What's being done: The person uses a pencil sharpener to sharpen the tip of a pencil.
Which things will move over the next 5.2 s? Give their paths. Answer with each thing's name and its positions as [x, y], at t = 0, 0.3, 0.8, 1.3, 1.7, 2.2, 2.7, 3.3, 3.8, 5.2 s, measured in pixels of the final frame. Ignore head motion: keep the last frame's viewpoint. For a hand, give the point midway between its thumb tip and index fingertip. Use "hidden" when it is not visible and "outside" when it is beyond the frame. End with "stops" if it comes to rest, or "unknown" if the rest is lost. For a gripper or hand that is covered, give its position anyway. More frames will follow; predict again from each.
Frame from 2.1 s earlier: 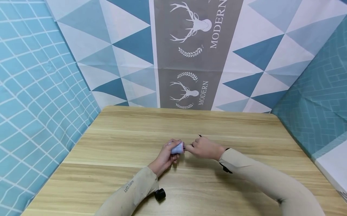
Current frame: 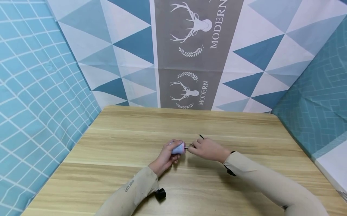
black pencil with eraser: [188, 147] [186, 148] [195, 150] [196, 150] [195, 147] [186, 148] [190, 148] [194, 148] stops

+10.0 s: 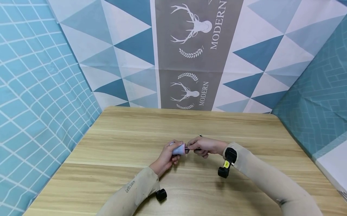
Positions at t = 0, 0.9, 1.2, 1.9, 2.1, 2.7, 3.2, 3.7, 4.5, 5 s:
black pencil with eraser: [197, 149] [208, 145] [208, 144] [215, 133] [218, 130] [233, 133] [232, 139] [230, 141] [233, 138] [233, 138]
black pencil with eraser: [201, 136] [201, 136] [201, 136] [201, 136] [201, 136] [201, 136] [201, 136] [201, 136] [201, 136] [211, 143]
right hand: [186, 152] [190, 147] [193, 148] [205, 136] [211, 132] [226, 134] [227, 140] [226, 142] [219, 135] [209, 149]

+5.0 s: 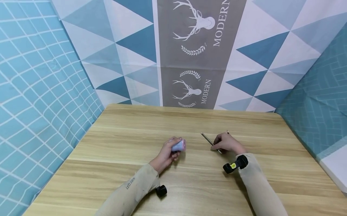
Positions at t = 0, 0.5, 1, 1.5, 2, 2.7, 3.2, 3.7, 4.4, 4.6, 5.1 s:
black pencil with eraser: [211, 143] [212, 144] [213, 135] [215, 145] [209, 151] [201, 149] [201, 147] [202, 145] [194, 149] [191, 150] [188, 150]
right hand: [210, 148] [211, 149] [214, 139] [217, 148] [210, 153] [199, 150] [198, 150] [196, 149] [194, 150] stops

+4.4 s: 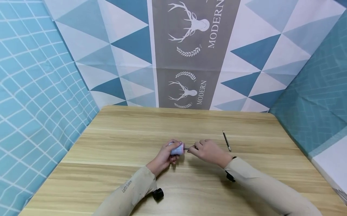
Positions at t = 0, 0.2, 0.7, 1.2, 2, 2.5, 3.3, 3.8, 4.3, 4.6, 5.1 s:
black pencil with eraser: [188, 149] [186, 148] [184, 149] [196, 151] [186, 147] [190, 147] [194, 147] [189, 147] [186, 148] [186, 149] [195, 150]

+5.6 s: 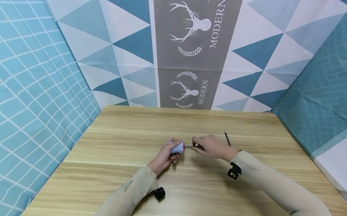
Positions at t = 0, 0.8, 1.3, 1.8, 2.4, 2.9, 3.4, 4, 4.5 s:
black pencil with eraser: [195, 147] [186, 148] [187, 147] [197, 149] [196, 146] [187, 148] [186, 149] [199, 149] [197, 147]

